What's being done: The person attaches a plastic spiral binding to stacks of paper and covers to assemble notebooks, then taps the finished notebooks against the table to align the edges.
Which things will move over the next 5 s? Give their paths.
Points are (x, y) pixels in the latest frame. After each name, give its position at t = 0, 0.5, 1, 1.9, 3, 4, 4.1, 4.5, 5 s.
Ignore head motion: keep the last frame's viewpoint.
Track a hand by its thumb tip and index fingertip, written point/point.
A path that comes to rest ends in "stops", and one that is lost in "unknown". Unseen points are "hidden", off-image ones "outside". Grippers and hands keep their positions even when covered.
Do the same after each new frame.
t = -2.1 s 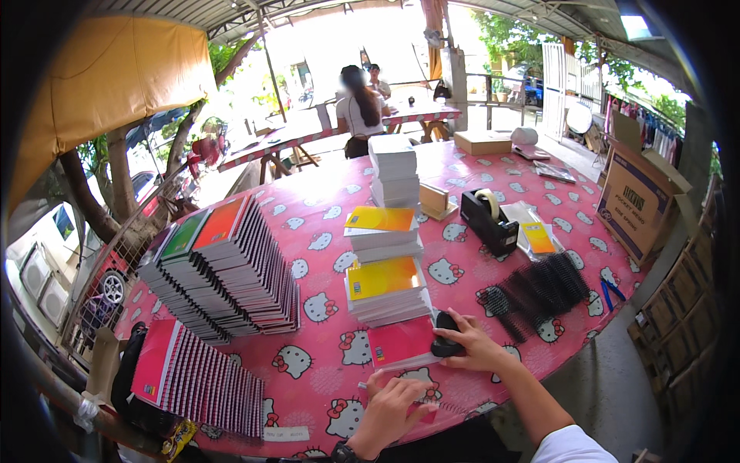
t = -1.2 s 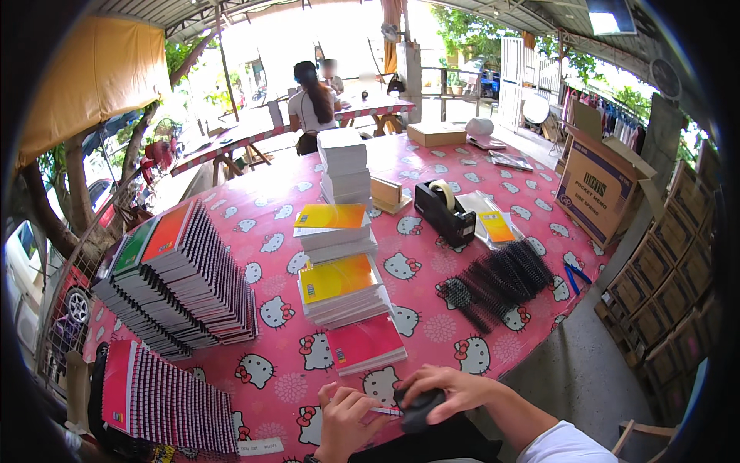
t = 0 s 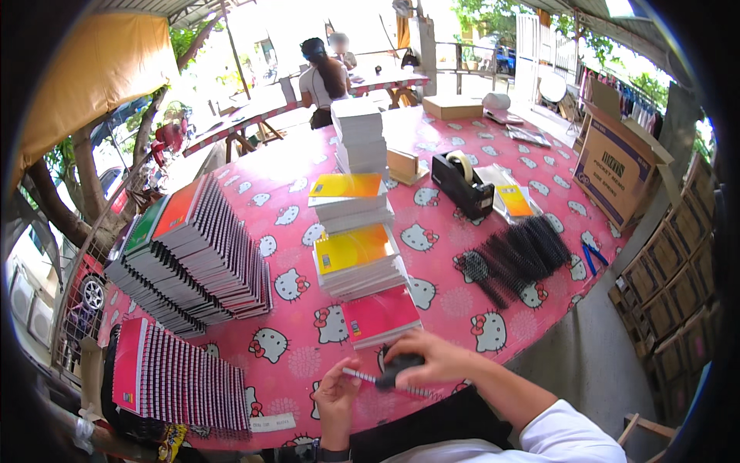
black curved rubber pad: (397, 370) (392, 360) (447, 330) (454, 323) stops
pink notebook: (372, 383) (392, 388) (394, 383) (397, 382) (103, 399) (124, 365) stops
black spiral binding coil: (405, 389) (398, 380) (403, 376) (401, 374) (85, 374) hidden hidden hidden hidden
left hand: (359, 379)/(344, 357) (358, 376)/(352, 359) (352, 372)/(353, 357) (383, 380)/(378, 373) unknown
right hand: (403, 379)/(392, 357) (389, 378)/(383, 353) (440, 348)/(453, 312) (384, 387)/(387, 367) (415, 350)/(414, 312) (433, 331)/(435, 311) (434, 332)/(440, 312) (446, 315)/(451, 309) (451, 312)/(454, 303)

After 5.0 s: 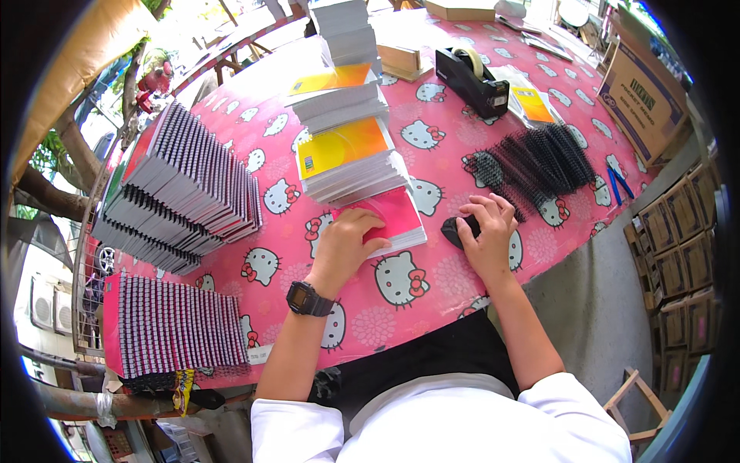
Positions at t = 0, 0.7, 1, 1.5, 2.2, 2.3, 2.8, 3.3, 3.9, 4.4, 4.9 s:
pink notebook: (387, 218) (384, 212) (381, 210) (380, 212) (384, 255) (379, 268) (383, 280) (404, 278) (396, 279) (390, 281) (389, 279)
left hand: (386, 243)/(380, 223) (383, 234)/(385, 222) (383, 243)/(390, 225) (383, 245)/(386, 217) (378, 299)/(373, 276) (359, 293)/(322, 268) (385, 286)/(376, 264) (408, 294)/(414, 269) (416, 281)/(419, 269) (419, 275)/(418, 269) (423, 279)/(419, 272)

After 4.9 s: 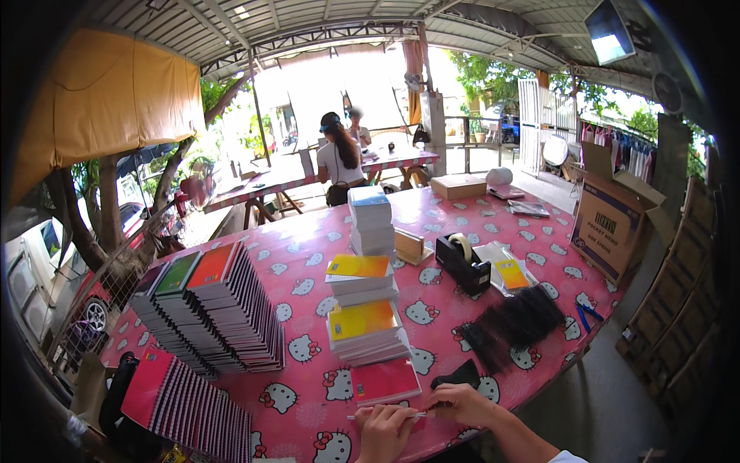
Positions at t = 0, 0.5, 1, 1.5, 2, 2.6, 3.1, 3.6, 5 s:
black curved rubber pad: (459, 375) (459, 375) (459, 375) (452, 383) (451, 414) (421, 414) (413, 417) (409, 418) (444, 367)
pink notebook: (391, 418) (395, 420) (394, 422) (400, 426) (397, 428) (397, 434) (391, 434) (399, 440) (394, 431)
black spiral binding coil: (437, 411) (440, 415) (440, 417) (460, 423) (451, 424) (443, 430) (413, 434) (413, 436) (397, 422)
left hand: (417, 418)/(415, 413) (420, 419)/(417, 413) (424, 424)/(422, 411) (430, 424)/(427, 415) (413, 430)/(406, 420) (414, 437)/(401, 414) (392, 433)/(366, 413) (393, 440)/(374, 427) (382, 426)/(376, 418)
right hand: (430, 414)/(426, 405) (432, 418)/(427, 411) (429, 421)/(418, 396) (446, 403)/(456, 372) (464, 422)/(444, 417) (433, 426)/(420, 419) (426, 423)/(411, 417) (418, 426)/(403, 420) (391, 429)/(381, 407)

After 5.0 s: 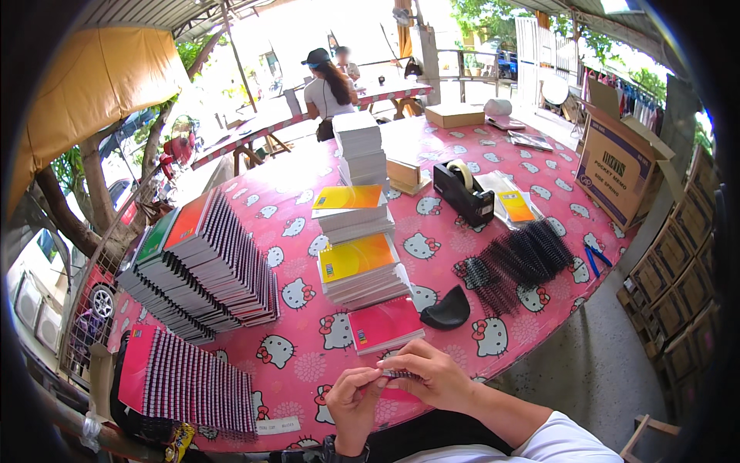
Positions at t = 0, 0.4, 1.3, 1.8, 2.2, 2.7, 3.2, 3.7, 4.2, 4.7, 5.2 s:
pink notebook: (397, 383) (394, 391) (402, 390) (101, 358) (139, 359) (137, 351) (135, 360) stops
pink notebook: (385, 323) (385, 323) (385, 323) (385, 323) (385, 323) (385, 323) (385, 323) (390, 319) (402, 330) (382, 371) (388, 360)
black spiral binding coil: (399, 375) (390, 372) (385, 373) (76, 331) hidden hidden hidden hidden hidden hidden hidden
left hand: (383, 379)/(376, 371) (380, 381)/(375, 372) (387, 374)/(382, 368) (65, 382)/(72, 376) (112, 377)/(99, 375) (156, 379)/(135, 358) (388, 345)/(385, 329) (387, 342)/(383, 326) (387, 350)/(393, 338) (372, 380)/(336, 351) (394, 364)/(405, 351)
right hand: (393, 384)/(380, 360) (390, 383)/(381, 361) (389, 379)/(390, 371) (405, 352)/(401, 318) (409, 355)/(406, 329) (415, 360)/(409, 342) (435, 332)/(432, 327) (438, 333)/(434, 324) (433, 328)/(424, 329) (397, 357)/(393, 344) (461, 271)/(470, 264)

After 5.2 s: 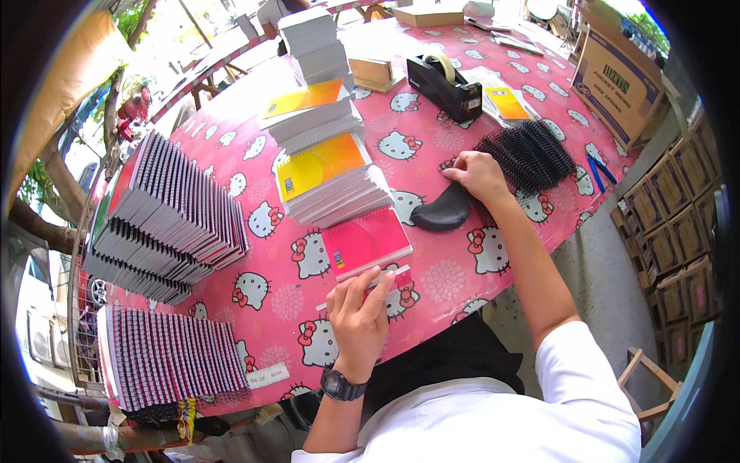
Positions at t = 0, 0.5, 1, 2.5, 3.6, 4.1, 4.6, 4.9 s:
black curved rubber pad: (444, 210) (444, 210) (444, 210) (428, 213) (405, 293) (394, 293) (386, 309) (431, 223)
pink notebook: (370, 287) (374, 296) (369, 292) (371, 300) (368, 319) (374, 323) (372, 320) (386, 311)
black spiral binding coil: (453, 169) (470, 176) (437, 266) (454, 299) (424, 320) (399, 321) (399, 327) (394, 303)
left hand: (379, 290)/(389, 273) (396, 292)/(397, 284) (393, 290)/(395, 283) (419, 300)/(406, 293) (395, 325)/(361, 287) (380, 327)/(338, 303) (381, 320)/(350, 306) (379, 313)/(353, 300)
right hand: (448, 174)/(458, 166) (463, 154)/(466, 151) (433, 273)/(423, 262) (419, 235)/(433, 200) (410, 319)/(391, 298) (397, 322)/(379, 303) (389, 328)/(370, 303) (425, 255)/(428, 219)

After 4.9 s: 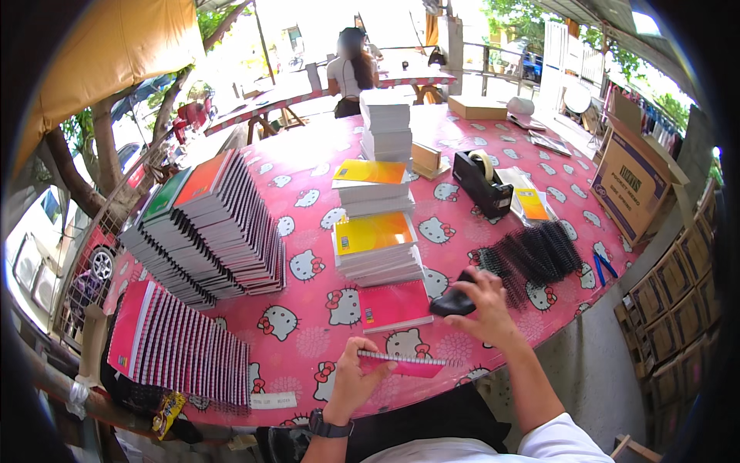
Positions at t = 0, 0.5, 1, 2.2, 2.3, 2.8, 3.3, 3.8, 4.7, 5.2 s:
black curved rubber pad: (456, 299) (462, 338) (462, 338) (462, 338) (462, 338) (462, 338) (462, 338) (462, 338) (462, 338) (480, 278)
pink notebook: (401, 366) (405, 362) (404, 364) (346, 387) (340, 386) (320, 394) (261, 398) (111, 322) (126, 323) (126, 323)
black spiral binding coil: (410, 360) (399, 344) (394, 341) (346, 379) (339, 378) (324, 384) (264, 386) (141, 336) hidden hidden
left hand: (395, 366)/(376, 351) (396, 354)/(389, 341) (393, 356)/(390, 350) (347, 384)/(338, 380) (339, 385)/(330, 383) (322, 391)/(311, 387) (270, 393)/(249, 387) (97, 345)/(90, 334) (127, 453)/(99, 431) (403, 327)/(399, 305)
right hand: (445, 324)/(454, 295) (399, 351)/(401, 335) (394, 357)/(400, 340) (347, 392)/(349, 372) (340, 391)/(343, 373) (323, 402)/(321, 382) (267, 394)/(259, 383) (131, 268)/(132, 256) (365, 332)/(364, 320) (475, 293)/(480, 265)

